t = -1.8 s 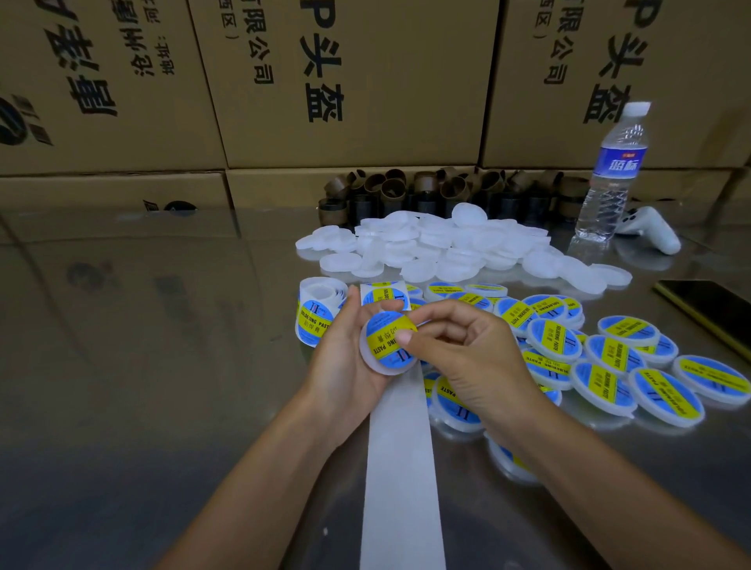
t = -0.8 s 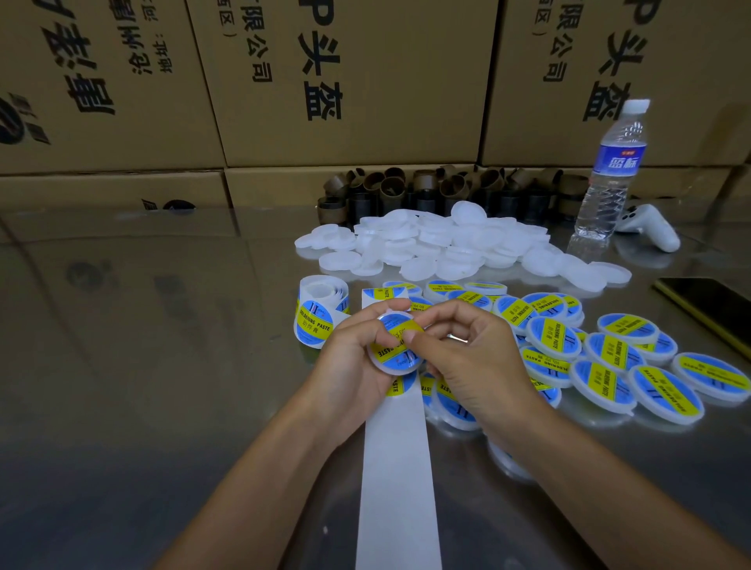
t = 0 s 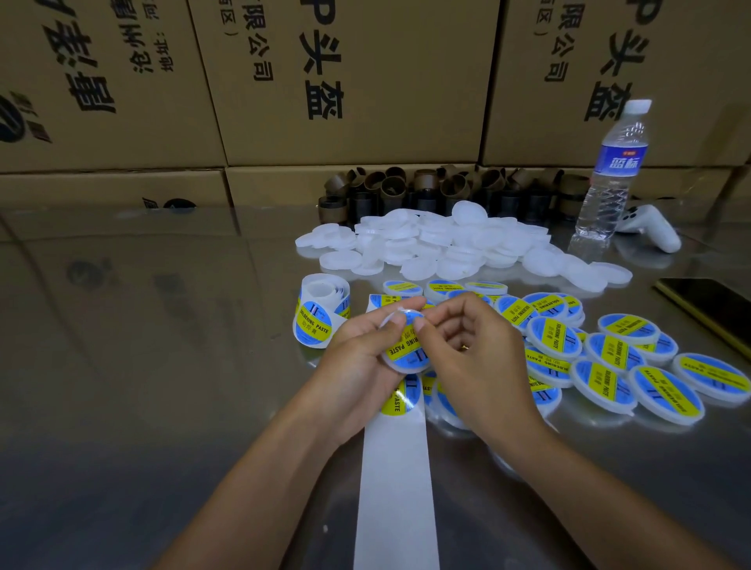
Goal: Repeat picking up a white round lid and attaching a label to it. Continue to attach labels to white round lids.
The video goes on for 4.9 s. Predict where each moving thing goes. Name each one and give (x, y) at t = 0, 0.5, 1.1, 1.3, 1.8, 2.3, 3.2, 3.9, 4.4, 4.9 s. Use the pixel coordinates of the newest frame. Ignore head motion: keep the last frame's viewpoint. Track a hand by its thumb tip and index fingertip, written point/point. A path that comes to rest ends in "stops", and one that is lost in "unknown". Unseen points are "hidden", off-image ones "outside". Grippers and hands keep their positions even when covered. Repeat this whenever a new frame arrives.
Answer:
white round lid with blue-yellow label: (405, 342) (405, 341) (394, 332) (407, 316) (406, 313) (410, 309) (462, 324) (473, 335) stops
white round lid: (418, 269) (418, 269) (418, 269) (418, 269) (418, 269) (418, 269) (418, 269) (418, 269) (414, 265) (400, 297)
label roll with long white backing strip: (395, 443) (395, 443) (395, 443) (395, 443) (395, 443) (395, 443) (396, 445) (395, 420) (391, 416) (395, 437)
left hand: (409, 317)/(431, 300) (406, 308)/(429, 299) (392, 298)/(414, 293) (404, 306)/(420, 309) (425, 327)/(423, 306) (388, 298)/(411, 301) (360, 298)/(381, 305) (373, 303)/(388, 311) (370, 302)/(387, 311) (354, 285)/(403, 304)
right hand: (413, 318)/(422, 324) (410, 311)/(442, 324) (400, 320)/(397, 336) (416, 305)/(414, 323) (428, 301)/(425, 311) (413, 309)/(421, 301) (484, 308)/(480, 298) (432, 253)/(441, 259) (418, 250)/(426, 250) (417, 307)/(412, 303)

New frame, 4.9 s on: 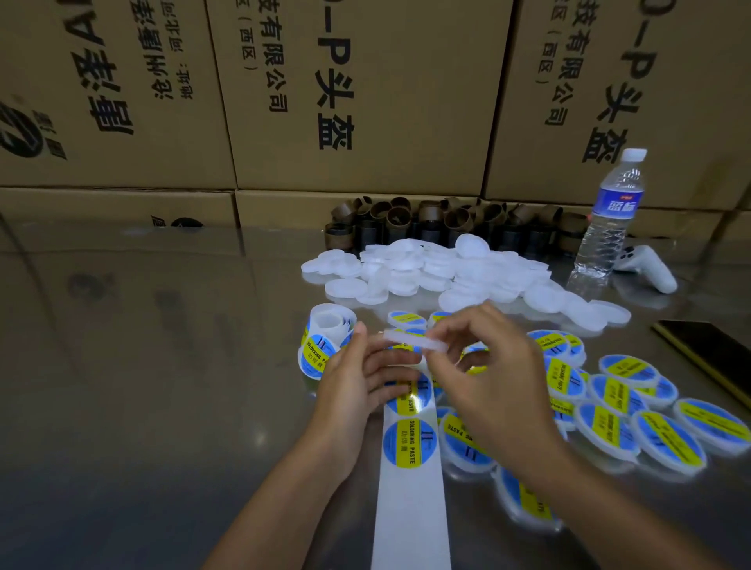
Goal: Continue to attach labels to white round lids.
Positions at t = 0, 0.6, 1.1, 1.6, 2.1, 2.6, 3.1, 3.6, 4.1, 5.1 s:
white round lid: (414, 341) (392, 364) (391, 364) (379, 358) (394, 381) (389, 382) (393, 384) (395, 385) (395, 386) (374, 367)
label roll with long white backing strip: (412, 477) (412, 477) (412, 477) (437, 452) (440, 447) (434, 449) (433, 452) (432, 452) (433, 454) (418, 441)
round blue-yellow label: (410, 443) (410, 443) (410, 443) (436, 388) (443, 375) (435, 371) (436, 370) (439, 371) (440, 377) (453, 310)
round blue-yellow label: (410, 394) hidden hidden (436, 335) (448, 323) (433, 325) (426, 323) hidden hidden (421, 333)
left hand: (363, 319)/(411, 340) (399, 346)/(411, 326) (395, 342)/(408, 325) (377, 330)/(391, 323) (408, 347)/(415, 345) (413, 351)/(416, 352) (423, 350)/(424, 347) (435, 350)/(429, 350) (428, 352)/(431, 354) (405, 345)/(405, 348)
right hand: (426, 346)/(423, 343) (416, 383)/(408, 358) (398, 406)/(416, 366) (450, 347)/(463, 347) (460, 336)/(473, 343) (428, 355)/(433, 335) (423, 367)/(426, 339) (423, 370)/(428, 340) (423, 372)/(432, 354) (466, 363)/(448, 316)

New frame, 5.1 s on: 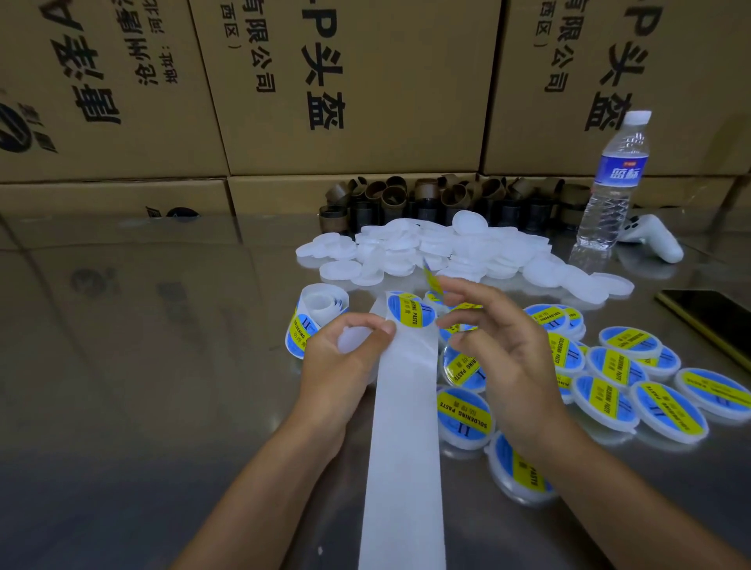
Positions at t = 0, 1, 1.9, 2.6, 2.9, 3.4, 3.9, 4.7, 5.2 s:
white round lid: (357, 344) (309, 323) (387, 359) (391, 355) (394, 357) (402, 357) (409, 358) (408, 356) (408, 344)
label roll with long white backing strip: (406, 417) (386, 445) (388, 456) stops
round blue-yellow label: (433, 281) (414, 282) (411, 316) (392, 353) (394, 356) (402, 357) (409, 357) (408, 356) (408, 344)
round blue-yellow label: (411, 310) (386, 366) hidden hidden hidden hidden hidden hidden (387, 395)
left hand: (395, 323)/(394, 326) (333, 294)/(329, 293) (371, 302)/(423, 316) (369, 301)/(417, 317) (375, 301)/(420, 319) (412, 354)/(438, 318) (414, 331)/(440, 312) (407, 322)/(443, 312) (410, 324)/(427, 329)
right hand: (454, 338)/(432, 289) (404, 381)/(403, 291) (431, 325)/(425, 318) (399, 349)/(410, 343) (401, 348)/(412, 343) (407, 347)/(418, 344) (415, 332)/(426, 344) (416, 333)/(410, 344) (421, 325)/(415, 339)

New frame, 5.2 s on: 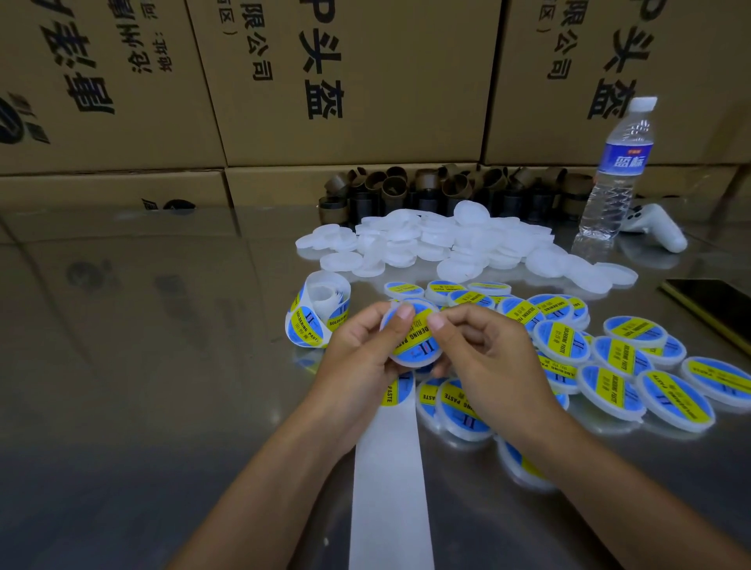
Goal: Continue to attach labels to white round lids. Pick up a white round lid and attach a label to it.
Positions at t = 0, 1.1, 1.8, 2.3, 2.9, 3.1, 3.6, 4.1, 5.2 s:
white round lid: (413, 334) (414, 313) (465, 329) (445, 355) (445, 355) (445, 355) (445, 355) (445, 355) hidden
white round lid: (458, 270) (458, 270) (458, 270) (458, 270) (454, 267) (458, 260) (394, 328) (384, 331) (366, 324)
label roll with long white backing strip: (388, 447) (388, 447) (389, 446) (386, 432) (388, 424) (388, 425) (390, 438) (390, 438) (424, 411)
round blue-yellow label: (413, 334) (414, 311) (465, 328) (448, 354) (448, 354) (448, 354) (448, 354) hidden hidden
round blue-yellow label: (392, 387) (392, 387) (387, 384) (387, 384) (387, 383) (387, 381) (389, 383) (389, 383) (426, 337)
left hand: (414, 314)/(431, 319) (426, 331)/(422, 304) (375, 313)/(395, 310) (375, 312)/(392, 319) (375, 313)/(393, 319) (373, 311)/(391, 318) (376, 306)/(393, 307) (403, 304)/(411, 298) (377, 297)/(381, 287)
right hand: (426, 315)/(419, 329) (427, 323)/(424, 293) (489, 322)/(478, 301) (479, 263)/(463, 259) (461, 274)/(456, 277) (451, 244)/(452, 248) (427, 307)/(413, 308) (426, 314)/(417, 318) (439, 308)/(447, 306)

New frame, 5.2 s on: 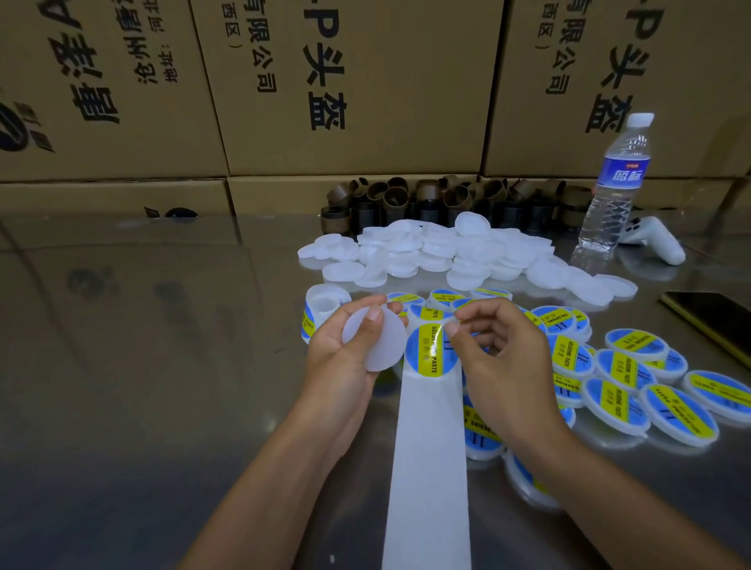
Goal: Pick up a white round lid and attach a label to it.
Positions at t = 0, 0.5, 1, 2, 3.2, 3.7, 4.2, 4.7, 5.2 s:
white round lid: (374, 338) (377, 352) (379, 359) (379, 360) (364, 349) (367, 337) (401, 361) (402, 357) (402, 354)
label roll with long white backing strip: (431, 425) (429, 422) (431, 426) (430, 427) (414, 429) (410, 451) stops
round blue-yellow label: (432, 350) (431, 340) (429, 342) (428, 348) (417, 269) (431, 273) (464, 272) (404, 344) (403, 353)
left hand: (382, 309)/(387, 299) (395, 312)/(406, 312) (401, 317)/(414, 322) (405, 321)/(416, 324) (396, 319)/(400, 323) (364, 293)/(379, 301) (385, 305)/(422, 326) (377, 298)/(441, 312) (373, 297)/(425, 312)
right hand: (444, 321)/(452, 319) (450, 311)/(448, 309) (429, 325)/(427, 309) (435, 330)/(429, 322) (418, 347)/(410, 282) (417, 346)/(421, 282) (471, 294)/(460, 278) (413, 341)/(422, 335) (410, 345)/(419, 344)

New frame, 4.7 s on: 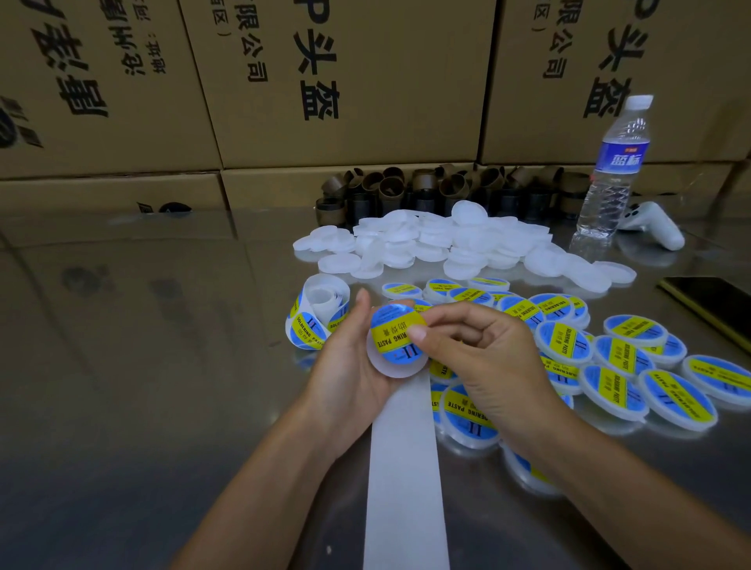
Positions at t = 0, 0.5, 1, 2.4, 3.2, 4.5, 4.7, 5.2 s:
white round lid: (397, 347) (397, 344) (401, 346) (406, 349) (406, 341) (421, 320) stops
round blue-yellow label: (398, 334) (397, 342) (401, 345) (406, 349) (406, 341) (421, 320) stops
left hand: (370, 288)/(435, 300) (367, 287)/(420, 301) (382, 296)/(422, 306) (418, 333)/(431, 313) (418, 323)/(432, 295) (427, 331)/(424, 315) (425, 333)/(422, 311) (436, 344)/(424, 306)
right hand: (407, 331)/(416, 324) (405, 335)/(414, 334) (408, 334)/(417, 338) (417, 319)/(425, 337) (426, 321)/(443, 336) (426, 310)/(434, 322) (428, 308)/(433, 303) (431, 311)/(433, 296)

